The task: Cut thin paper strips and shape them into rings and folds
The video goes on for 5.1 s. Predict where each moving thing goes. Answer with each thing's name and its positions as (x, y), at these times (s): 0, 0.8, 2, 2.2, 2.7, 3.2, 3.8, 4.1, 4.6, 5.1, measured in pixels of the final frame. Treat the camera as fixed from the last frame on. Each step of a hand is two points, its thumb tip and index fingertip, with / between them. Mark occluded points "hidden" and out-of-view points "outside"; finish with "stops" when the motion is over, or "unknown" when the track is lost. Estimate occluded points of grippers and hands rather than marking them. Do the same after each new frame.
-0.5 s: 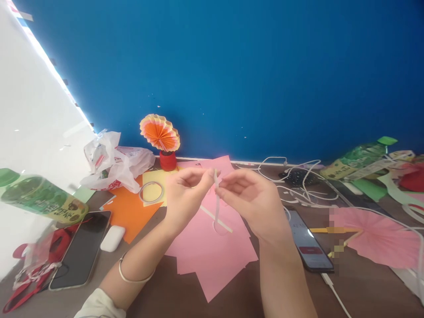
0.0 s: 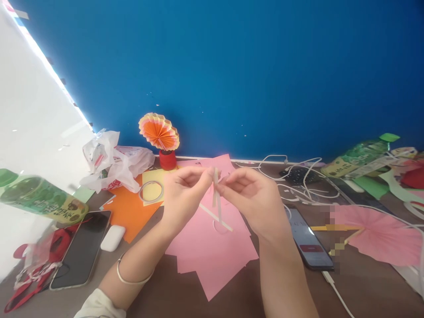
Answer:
pale yellow paper strip: (215, 187) (217, 184) (218, 178) (214, 176) (214, 175) (216, 177) (214, 178) (217, 179) (215, 175) (214, 172)
left hand: (213, 168)/(217, 174) (215, 170)/(220, 174) (217, 167)/(209, 165) (209, 164)/(210, 160) (220, 170)/(210, 160) (224, 173)/(209, 157) (216, 166)/(201, 153) (216, 167)/(209, 155) (219, 169)/(224, 169) (219, 166)/(223, 167)

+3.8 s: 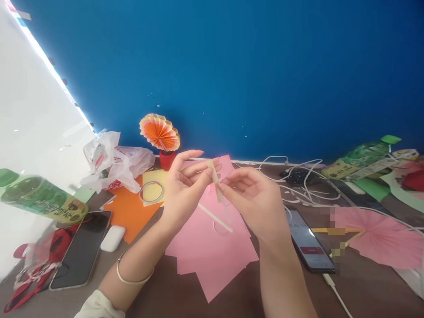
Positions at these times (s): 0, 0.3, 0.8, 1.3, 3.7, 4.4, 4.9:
pale yellow paper strip: (215, 179) (217, 180) (216, 177) (215, 173) (174, 214) (175, 220) (168, 212)
pale yellow paper strip: (215, 218) (215, 218) (215, 218) (215, 218) (215, 218) (206, 213) (220, 197)
left hand: (217, 168)/(202, 154) (217, 168)/(210, 156) (220, 170)/(224, 170) (220, 168)/(224, 168) (165, 212)/(168, 201) (172, 210)/(167, 212) (174, 213)/(166, 210)

